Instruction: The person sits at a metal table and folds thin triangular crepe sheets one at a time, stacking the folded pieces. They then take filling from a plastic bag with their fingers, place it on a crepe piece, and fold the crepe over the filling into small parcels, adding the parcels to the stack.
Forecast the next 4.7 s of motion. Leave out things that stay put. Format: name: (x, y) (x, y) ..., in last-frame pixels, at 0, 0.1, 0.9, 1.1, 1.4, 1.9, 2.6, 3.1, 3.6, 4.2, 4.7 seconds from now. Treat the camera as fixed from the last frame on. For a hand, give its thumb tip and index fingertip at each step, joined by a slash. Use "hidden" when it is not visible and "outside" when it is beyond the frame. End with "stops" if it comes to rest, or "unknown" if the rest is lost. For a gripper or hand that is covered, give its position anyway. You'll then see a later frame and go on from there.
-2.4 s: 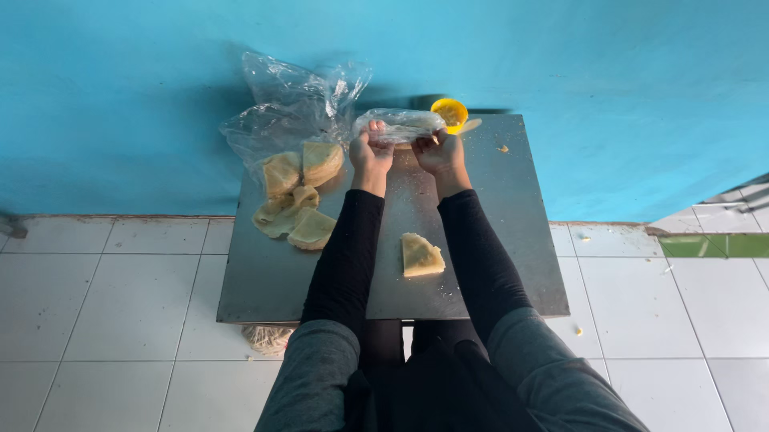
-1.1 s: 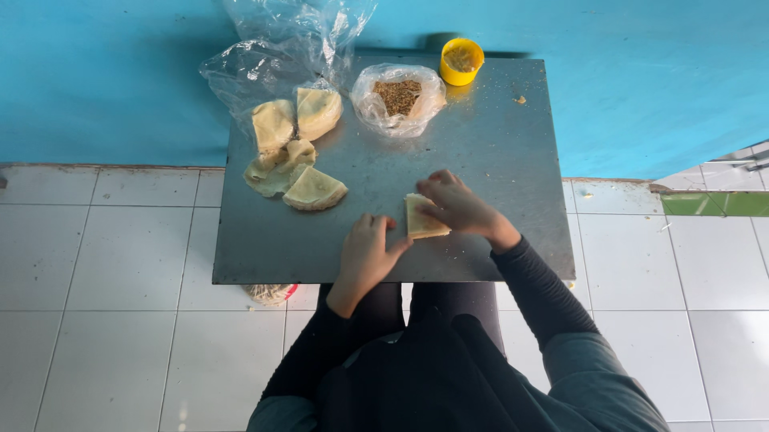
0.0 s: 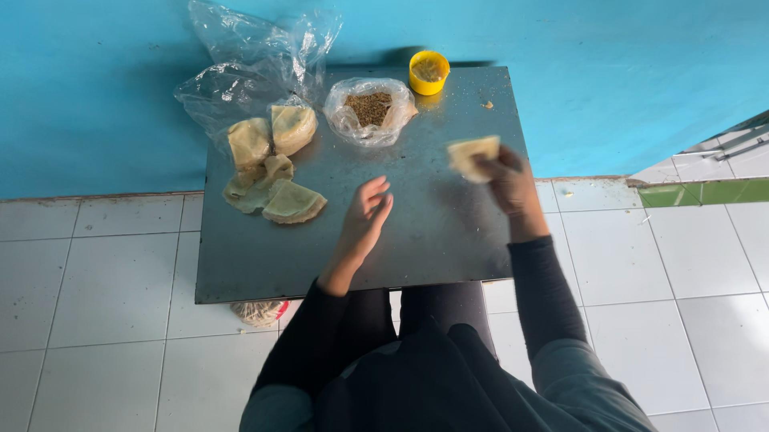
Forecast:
stack of triangular crepe sheets: (473, 157) (427, 186) (423, 164) (418, 163) (412, 178) (410, 178) (410, 179) (410, 182) (410, 181) (408, 183) (413, 178)
thin triangular crepe sheet: hidden hidden hidden hidden hidden (445, 104) (473, 93) (434, 121) (448, 113) (436, 119) (433, 118)
left hand: (390, 197)/(382, 178) (386, 167)/(391, 161) (399, 154)/(415, 149) (403, 161)/(409, 149) (407, 174)/(403, 160) (402, 168)/(401, 166) (404, 169)/(403, 166) (404, 171)/(403, 167) (403, 170)/(403, 165) (402, 171)/(400, 165) (393, 167)/(401, 162)
right hand: (481, 162)/(477, 150) (446, 179)/(448, 170) (426, 157)/(430, 137) (418, 169)/(423, 157) (434, 151)/(428, 152) (453, 123)/(447, 114) (475, 106)/(480, 101) (437, 139)/(429, 126) (464, 115)/(463, 102) (437, 136)/(428, 124) (434, 119)/(443, 89)

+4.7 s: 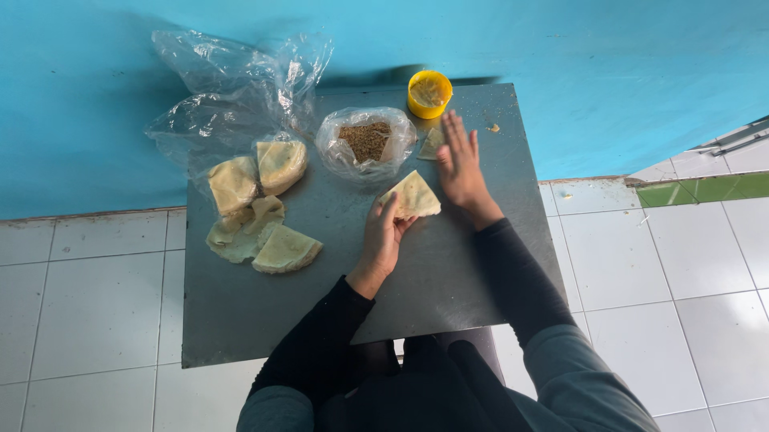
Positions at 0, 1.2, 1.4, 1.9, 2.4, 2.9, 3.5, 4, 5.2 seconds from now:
stack of triangular crepe sheets: (412, 198) (390, 203) (392, 198) (387, 191) (345, 182) (358, 181) (375, 185) (380, 187) (399, 197)
thin triangular crepe sheet: hidden (408, 184) (420, 184) (408, 187) (395, 190) (422, 180) (455, 153) (440, 154) (442, 151)
left hand: (393, 194)/(400, 186) (393, 193)/(382, 181) (390, 191)/(381, 181) (375, 192)/(371, 170) (333, 182)/(321, 162) (348, 180)/(338, 160) (367, 183)/(358, 165) (370, 185)/(363, 166) (401, 199)/(391, 179)
right hand: (436, 144)/(445, 111) (411, 194)/(403, 187) (466, 147)/(458, 142) (429, 175)/(395, 218) (421, 187)/(418, 174) (433, 166)/(424, 164) (455, 141)/(456, 139) (451, 144)/(453, 140) (415, 191)/(416, 181)

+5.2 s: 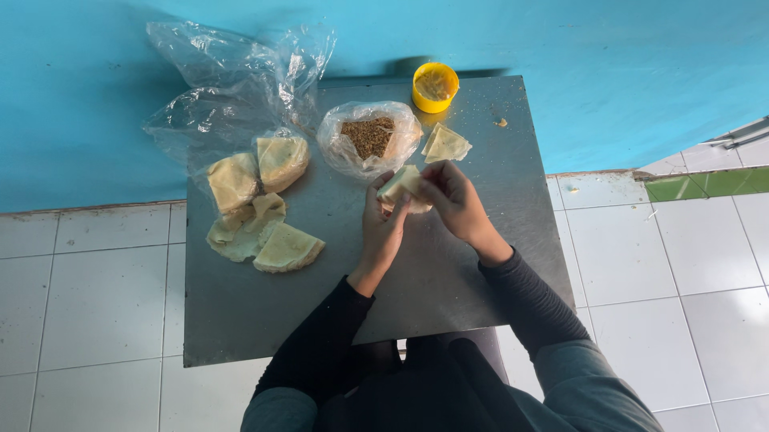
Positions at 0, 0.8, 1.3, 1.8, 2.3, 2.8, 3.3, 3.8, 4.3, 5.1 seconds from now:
thin triangular crepe sheet: (410, 180) (444, 143) (499, 133) (443, 147) (444, 148) (449, 151) (449, 151) (449, 151) (449, 151) hidden
thin triangular crepe sheet: hidden hidden hidden hidden hidden hidden hidden (407, 183) (403, 187) (448, 163)
left hand: (405, 196)/(395, 174) (394, 189)/(385, 175) (396, 190)/(388, 174) (393, 189)/(387, 174) (395, 190)/(387, 175) (380, 188)/(394, 173) (413, 198)/(396, 171) (415, 198)/(395, 171) (397, 196)/(390, 173) (395, 190)/(391, 178)
right hand: (419, 187)/(421, 177) (446, 164)/(442, 152) (508, 129)/(507, 127) (447, 165)/(449, 157) (446, 168)/(447, 162) (414, 200)/(412, 189) (423, 193)/(417, 188) (420, 190)/(413, 188) (408, 211)/(408, 190) (460, 154)/(452, 152)

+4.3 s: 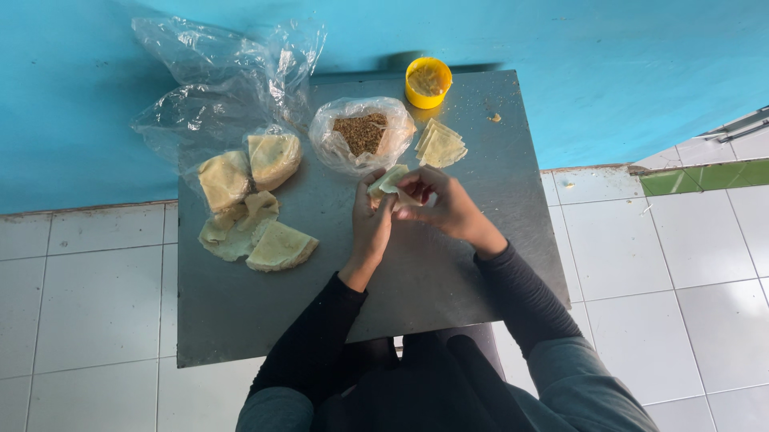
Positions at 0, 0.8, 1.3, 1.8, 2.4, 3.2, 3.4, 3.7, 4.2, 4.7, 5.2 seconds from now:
thin triangular crepe sheet: (398, 184) (442, 159) (439, 149) (439, 149) (438, 146) (446, 151) (446, 151) (446, 151) hidden hidden hidden
thin triangular crepe sheet: hidden hidden hidden hidden hidden hidden hidden (403, 179) (456, 145) (442, 153) (448, 153)
left hand: (392, 193)/(385, 170) (389, 187)/(385, 175) (389, 187)/(385, 174) (391, 187)/(386, 175) (388, 187)/(386, 175) (377, 183)/(387, 174) (368, 183)/(387, 170) (394, 189)/(389, 170) (393, 188)/(387, 174) (392, 187)/(386, 174) (367, 185)/(388, 172)
right hand: (403, 208)/(403, 187) (454, 150)/(446, 148) (452, 160)/(442, 153) (451, 162)/(440, 156) (449, 159)/(443, 152) (431, 182)/(436, 157) (405, 210)/(410, 187) (414, 187)/(411, 178) (463, 142)/(461, 138) (454, 165)/(448, 163) (415, 202)/(421, 176)

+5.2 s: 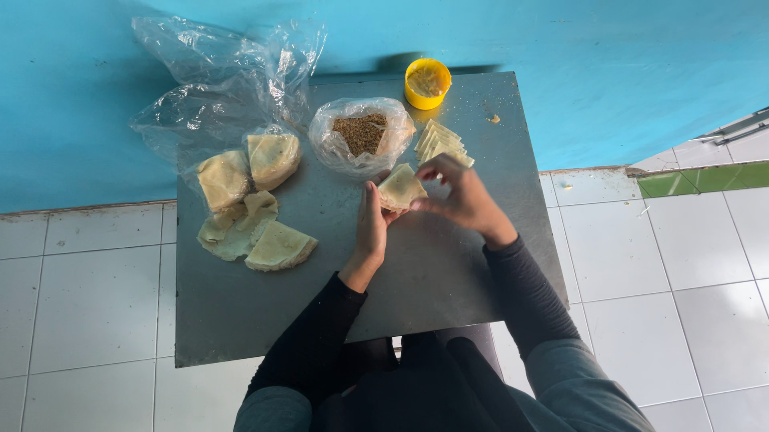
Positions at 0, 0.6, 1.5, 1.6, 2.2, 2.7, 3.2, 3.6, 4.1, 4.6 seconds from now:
stack of triangular crepe sheets: (401, 190) (399, 193) (398, 190) (398, 190) (409, 196) (408, 196) (433, 226) (403, 185) (403, 183) (396, 188)
thin triangular crepe sheet: hidden (404, 182) (443, 156) (443, 156) (449, 158) hidden hidden hidden hidden hidden
torn thin crepe sheet: hidden hidden hidden hidden (411, 180) (452, 156) (347, 227) stops
left hand: (366, 185)/(387, 173) (411, 201)/(395, 175) (394, 188)/(386, 173) (394, 189)/(388, 174) (395, 191)/(399, 175) (405, 194)/(399, 177) (431, 219)/(435, 204) (381, 185)/(392, 169) (380, 184)/(392, 168) (406, 195)/(397, 172)
right hand: (413, 202)/(420, 176) (413, 197)/(409, 191) (449, 174)/(448, 171) (448, 178)/(446, 173) (420, 192)/(418, 183) (460, 147)/(455, 146) (426, 177)/(414, 164) (417, 200)/(415, 190) (417, 200)/(413, 191) (412, 208)/(412, 191)

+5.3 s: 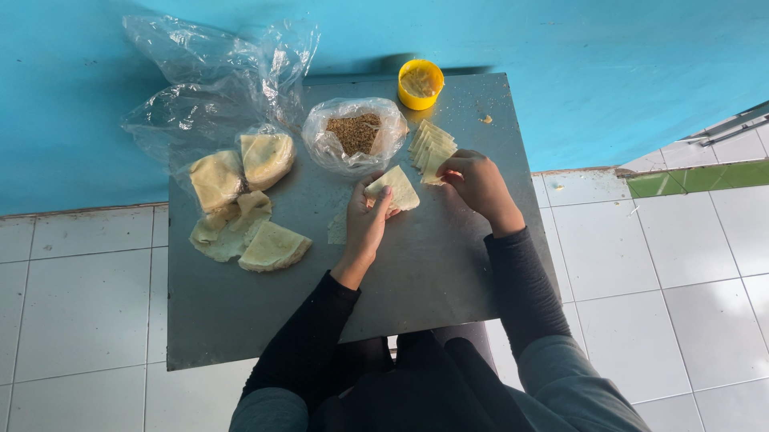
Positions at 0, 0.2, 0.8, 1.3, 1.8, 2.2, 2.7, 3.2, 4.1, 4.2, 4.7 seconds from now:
thin triangular crepe sheet: hidden hidden hidden hidden (399, 181) (484, 140) (440, 172) (451, 165) (451, 165) (451, 165) hidden
thin triangular crepe sheet: hidden hidden hidden hidden hidden hidden hidden hidden (402, 182) (399, 186) (447, 178)
left hand: (386, 188)/(384, 174) (389, 188)/(386, 174) (371, 184)/(391, 172) (379, 185)/(392, 172) (397, 192)/(394, 175) (390, 188)/(387, 174) (391, 188)/(388, 175) (377, 184)/(395, 176) (400, 192)/(394, 177) (401, 193)/(393, 178) (385, 185)/(385, 176)
right hand: (444, 179)/(441, 174) (447, 180)/(444, 174) (408, 198)/(407, 189) (409, 198)/(407, 192) (406, 199)/(406, 190) (485, 132)/(480, 134) (447, 186)/(443, 180) (411, 210)/(415, 186) (408, 205)/(407, 195) (406, 208)/(407, 197) (458, 169)/(457, 164)

